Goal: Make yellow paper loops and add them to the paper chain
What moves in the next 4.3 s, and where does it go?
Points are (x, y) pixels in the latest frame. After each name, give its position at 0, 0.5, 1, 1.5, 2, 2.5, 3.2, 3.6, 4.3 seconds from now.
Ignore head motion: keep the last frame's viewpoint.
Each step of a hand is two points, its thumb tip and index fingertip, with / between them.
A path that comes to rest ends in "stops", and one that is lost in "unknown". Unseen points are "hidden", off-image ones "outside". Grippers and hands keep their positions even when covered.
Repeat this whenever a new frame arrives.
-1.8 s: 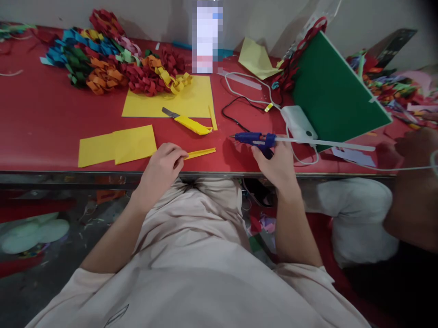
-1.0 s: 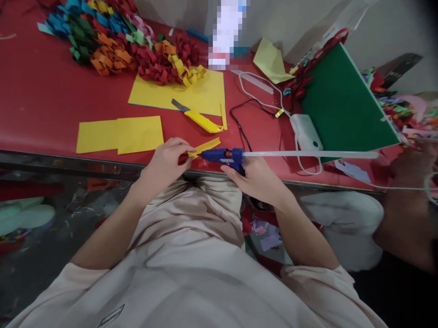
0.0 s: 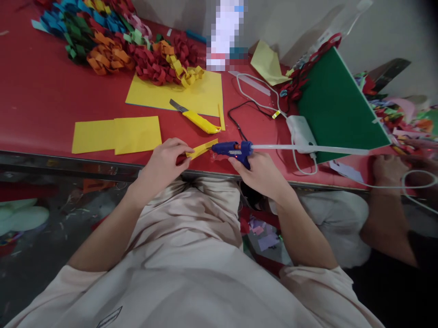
narrow folded yellow paper strip: (202, 149) (202, 149) (203, 149) (203, 155) (201, 155) (203, 157) (191, 166) (191, 163) (214, 171)
blue hot glue gun: (234, 149) (241, 148) (266, 148) stops
left hand: (189, 157)/(195, 154) (189, 157)/(195, 154) (191, 158)/(195, 155) (191, 156)/(195, 155) (192, 157)/(196, 155) (201, 177)/(205, 157) (191, 166)/(189, 162) (192, 154)/(194, 156) (196, 171)/(199, 174)
right hand: (229, 158)/(234, 164) (236, 156)/(239, 161) (260, 154)/(257, 152) (237, 169)/(231, 166) (225, 150)/(218, 153) (220, 169)/(208, 154) (208, 173)/(211, 175) (206, 174)/(196, 183) (206, 171)/(205, 172)

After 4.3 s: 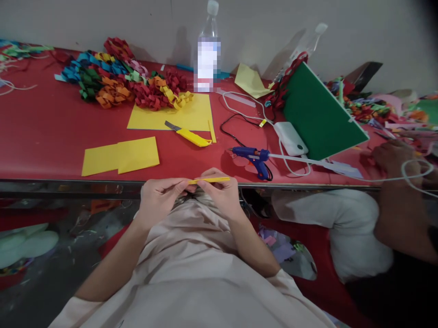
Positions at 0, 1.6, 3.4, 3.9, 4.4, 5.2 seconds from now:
narrow folded yellow paper strip: (209, 180) (183, 171) (211, 134) stops
left hand: (188, 182)/(192, 184) (174, 165)/(178, 166) unknown
right hand: (197, 181)/(196, 182) (198, 176)/(188, 173) (183, 214)/(179, 212) (173, 220)/(169, 219) (158, 179)/(152, 177) (160, 150)/(162, 150)

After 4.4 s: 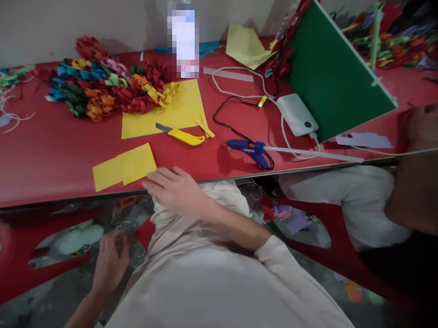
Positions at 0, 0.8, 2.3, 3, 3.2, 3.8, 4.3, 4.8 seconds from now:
yellow paper piece: (138, 163) (131, 167) (181, 168) (182, 166) (181, 161) stops
right hand: (156, 189)/(150, 187) (150, 162)/(153, 160) (183, 163)/(183, 159) (190, 157)/(187, 155) (188, 158)/(184, 156) (185, 165)/(182, 152) (183, 165)/(185, 156) (186, 162)/(181, 157)

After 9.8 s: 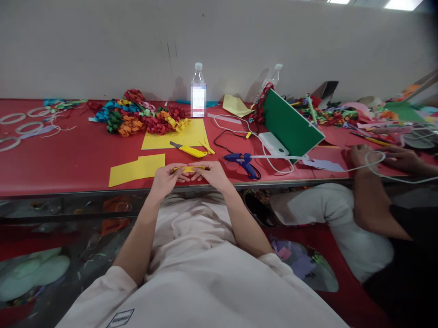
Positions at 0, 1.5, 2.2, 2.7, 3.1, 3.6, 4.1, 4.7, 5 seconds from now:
blue hot glue gun: (241, 159) (241, 159) (241, 159) (241, 159) (241, 159) (241, 160) (223, 162) (206, 168) (205, 169)
left hand: (186, 167)/(187, 167) (180, 169)/(182, 169) (182, 177)/(183, 178) (179, 173)/(183, 171) (181, 173)/(184, 170) (185, 174)/(186, 172) stops
right hand: (193, 169)/(188, 167) (195, 167)/(194, 167) (201, 172)/(198, 164) (199, 177)/(192, 168) (198, 177)/(193, 168) (245, 175)/(251, 168) (220, 170)/(223, 173) (205, 173)/(209, 177) (204, 175)/(208, 177)

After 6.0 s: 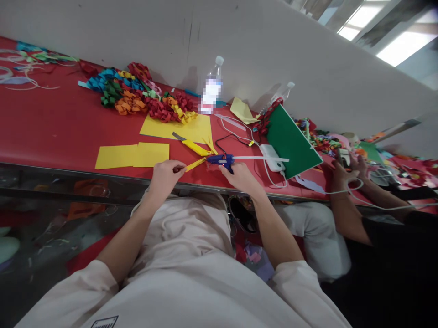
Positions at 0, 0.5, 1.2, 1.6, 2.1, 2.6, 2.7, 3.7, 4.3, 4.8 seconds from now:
blue hot glue gun: (222, 160) (241, 164) stops
yellow paper piece: (195, 164) (196, 170) (197, 170) (196, 170) (197, 170) (192, 171) (192, 171) (192, 171) (192, 174) (194, 169)
left hand: (186, 170)/(186, 170) (180, 171)/(186, 170) (178, 180)/(185, 172) (177, 180)/(185, 172) (199, 184)/(204, 170) (179, 183)/(186, 169) (176, 183)/(184, 171) (185, 168)/(186, 166) (193, 172)/(191, 175) (188, 166)/(188, 168)
right hand: (220, 166)/(224, 173) (237, 170)/(238, 172) (203, 190)/(202, 176) (205, 181)/(202, 169) (208, 181)/(206, 169) (206, 182)/(202, 170) (205, 182)/(202, 170) (202, 173)/(196, 169) (201, 174)/(194, 176) (202, 174)/(197, 170)

